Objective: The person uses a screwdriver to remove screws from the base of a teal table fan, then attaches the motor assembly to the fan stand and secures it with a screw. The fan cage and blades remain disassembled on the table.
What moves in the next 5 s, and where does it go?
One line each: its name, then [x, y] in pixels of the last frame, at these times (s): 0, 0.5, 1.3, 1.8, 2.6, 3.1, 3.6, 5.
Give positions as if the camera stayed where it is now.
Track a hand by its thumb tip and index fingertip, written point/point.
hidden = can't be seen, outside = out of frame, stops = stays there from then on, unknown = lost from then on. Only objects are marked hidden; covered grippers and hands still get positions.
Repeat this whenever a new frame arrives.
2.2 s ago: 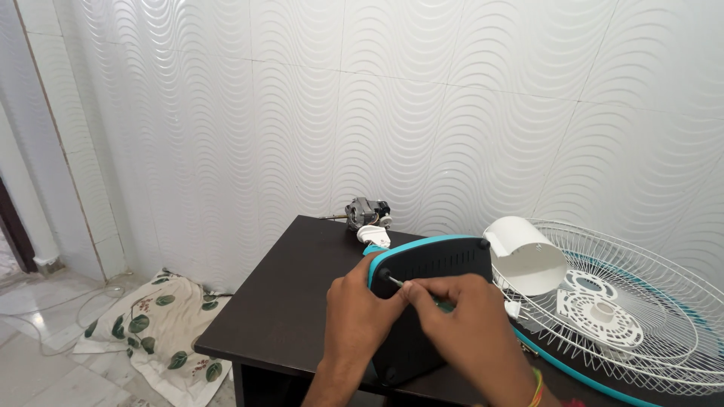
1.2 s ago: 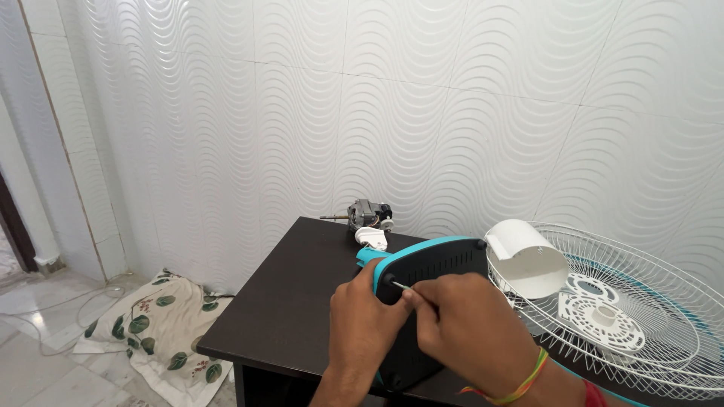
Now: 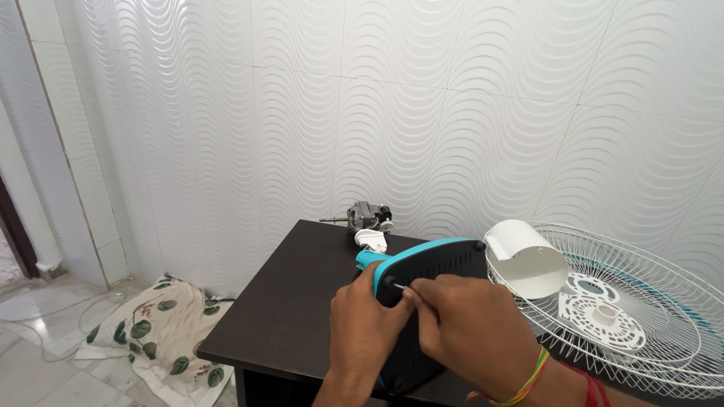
green-handled screwdriver: [407, 289] [421, 298] [399, 293] [399, 290] [402, 292] [398, 291] [417, 305] [402, 295]
right hand: [414, 300]/[419, 298] [401, 299]/[412, 281] [405, 306]/[419, 304] [408, 304]/[407, 289] [407, 308]/[418, 310] [403, 291]/[411, 295] [410, 316]/[417, 300] [411, 318]/[416, 294]

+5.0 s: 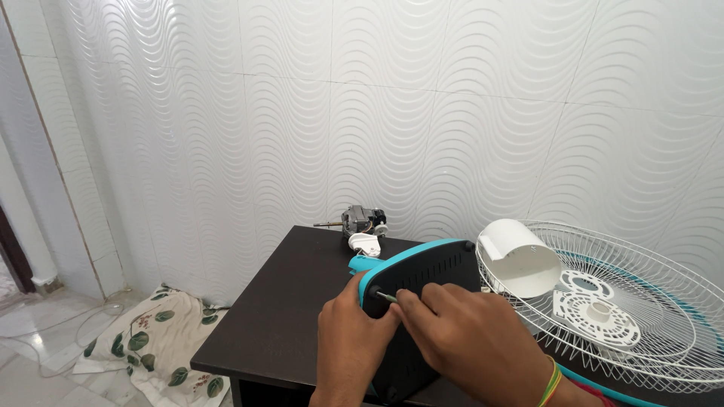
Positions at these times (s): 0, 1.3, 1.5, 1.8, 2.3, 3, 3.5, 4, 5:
green-handled screwdriver: [394, 300] [418, 310] [419, 309] [459, 296] [485, 315] [478, 329] [476, 329] [477, 329] [482, 324]
left hand: [402, 306]/[381, 283] [406, 298]/[377, 280] [403, 296]/[379, 281] [400, 288]/[379, 278] [359, 272]/[338, 255] [343, 269]/[331, 256] [337, 270]/[346, 256] [346, 265]/[352, 264] [367, 284]/[352, 261]
right hand: [403, 323]/[407, 297] [388, 302]/[395, 305] [385, 299]/[384, 293] [438, 290]/[438, 279] [466, 302]/[471, 326] [446, 325]/[468, 302] [445, 326]/[460, 313] [446, 325]/[459, 314] [460, 321]/[482, 315]

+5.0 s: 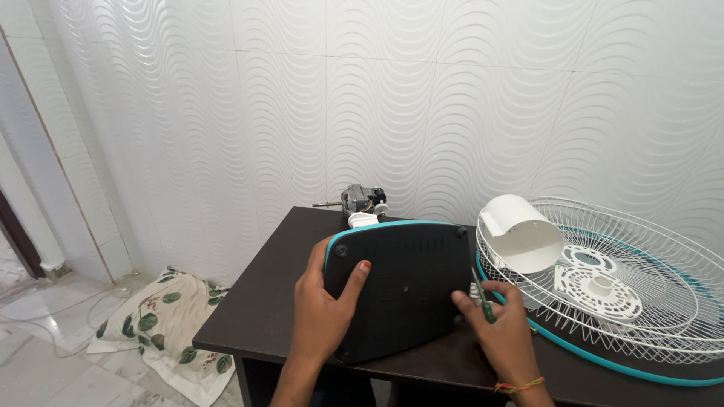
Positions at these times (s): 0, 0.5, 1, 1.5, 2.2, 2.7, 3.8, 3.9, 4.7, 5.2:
green-handled screwdriver: [484, 302] [424, 296] [368, 270] [364, 266] [359, 265] [363, 261] [400, 288] [404, 288] [477, 306] [467, 315]
teal fan base and stand: [403, 289] [399, 291] [392, 295] [390, 296] [391, 296] [390, 299] [394, 297] [394, 298] [378, 290] [352, 285]
left hand: [366, 263]/[351, 241] [373, 268]/[355, 246] [375, 274]/[353, 239] [377, 273]/[360, 248] [377, 275]/[360, 254] [386, 276]/[363, 252] [384, 279]/[355, 248] [387, 276]/[356, 249] [355, 271]/[315, 244] [322, 257]/[274, 245]
right hand: [462, 300]/[485, 293] [418, 301]/[422, 281] [384, 290]/[374, 266] [385, 291]/[369, 264] [379, 289]/[364, 265] [388, 283]/[371, 260] [378, 285]/[384, 277] [388, 289]/[392, 286] [454, 297]/[459, 295] [439, 316]/[448, 312]

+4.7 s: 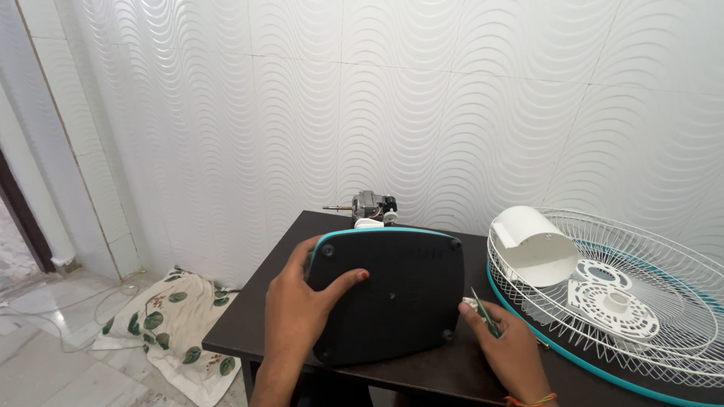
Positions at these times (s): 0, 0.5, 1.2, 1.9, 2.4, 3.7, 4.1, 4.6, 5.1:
green-handled screwdriver: [486, 315] [476, 325] [478, 324] [494, 318] [528, 274] hidden hidden [420, 269] [428, 277]
teal fan base and stand: [390, 295] [364, 288] [369, 290] [398, 286] [416, 290] [317, 283] [327, 291] [316, 287] [316, 294]
metal fan motor assembly: [373, 206] [373, 206] [373, 206] [373, 206] [373, 206] [373, 205] [375, 208] [385, 217] [397, 228]
left hand: [369, 275]/[328, 247] [335, 259]/[287, 246] [335, 302]/[321, 290] [374, 301]/[350, 268] [389, 297]/[360, 268] [272, 255]/[279, 263] [283, 272]/[286, 273] [269, 260]/[271, 251] [231, 273]/[225, 256]
right hand: [464, 306]/[468, 304] [448, 324]/[456, 320] [454, 324]/[460, 323] [477, 308]/[466, 312] [479, 266]/[501, 243] [383, 223]/[387, 244] [369, 224]/[377, 239] [387, 245]/[400, 250] [395, 254]/[406, 265]

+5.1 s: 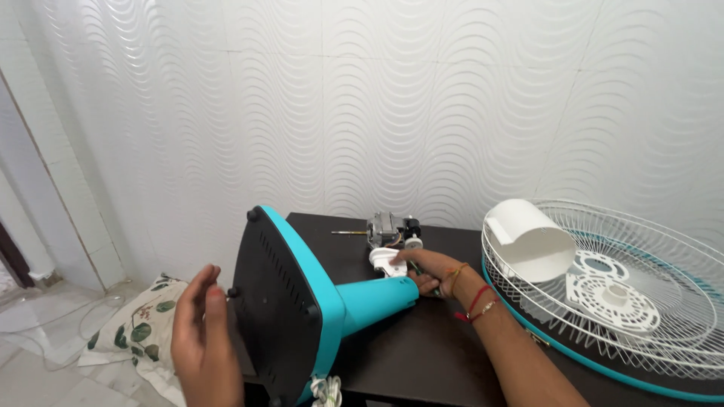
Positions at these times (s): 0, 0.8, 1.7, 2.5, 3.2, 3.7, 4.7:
teal fan base and stand: [311, 305] [312, 296] [315, 293] [303, 294] [307, 292] [302, 285] [291, 277]
metal fan motor assembly: [393, 231] [395, 232] [402, 234] [402, 234] [404, 236] [410, 237] [419, 236]
left hand: [215, 293]/[209, 274] [322, 334]/[269, 283] [323, 332]/[273, 280] [308, 331]/[256, 281] [309, 321]/[263, 272] [299, 312]/[257, 264] [296, 297]/[244, 268]
right hand: [392, 258]/[404, 270] [395, 257]/[391, 266] [415, 257]/[423, 209] [458, 259]/[461, 260] [410, 272]/[417, 216] [416, 266]/[428, 230] [410, 261]/[434, 233]

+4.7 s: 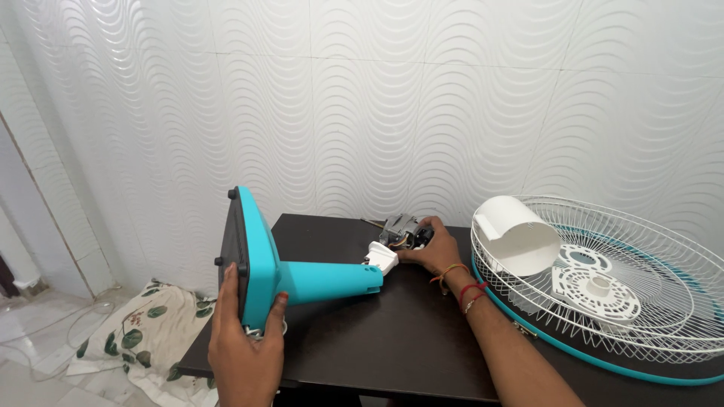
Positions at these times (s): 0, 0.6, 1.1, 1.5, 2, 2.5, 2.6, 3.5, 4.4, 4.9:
teal fan base and stand: [278, 277] [269, 279] [267, 276] [263, 273] [284, 268] [334, 268] [336, 268] [340, 274] [346, 277] [362, 283]
metal fan motor assembly: [406, 233] [410, 231] [424, 214] [422, 195] [445, 144] [464, 123] [467, 123] [510, 95] [486, 110] [489, 100]
left hand: [283, 296]/[230, 268] [279, 295]/[221, 274] [284, 291]/[225, 277] [282, 289]/[241, 283] [274, 284]/[254, 274] [305, 280]/[291, 290] [310, 279]/[291, 287] [330, 284]/[313, 286] [348, 297]/[332, 292] [375, 329]/[347, 356]
right hand: [397, 257]/[421, 229] [397, 249]/[424, 225] [409, 232]/[440, 209] [406, 214]/[440, 185] [422, 165]/[463, 134] [442, 152]/[472, 93] [445, 148]/[475, 90] [483, 123]/[520, 53] [464, 140]/[486, 72] [467, 134]/[482, 66]

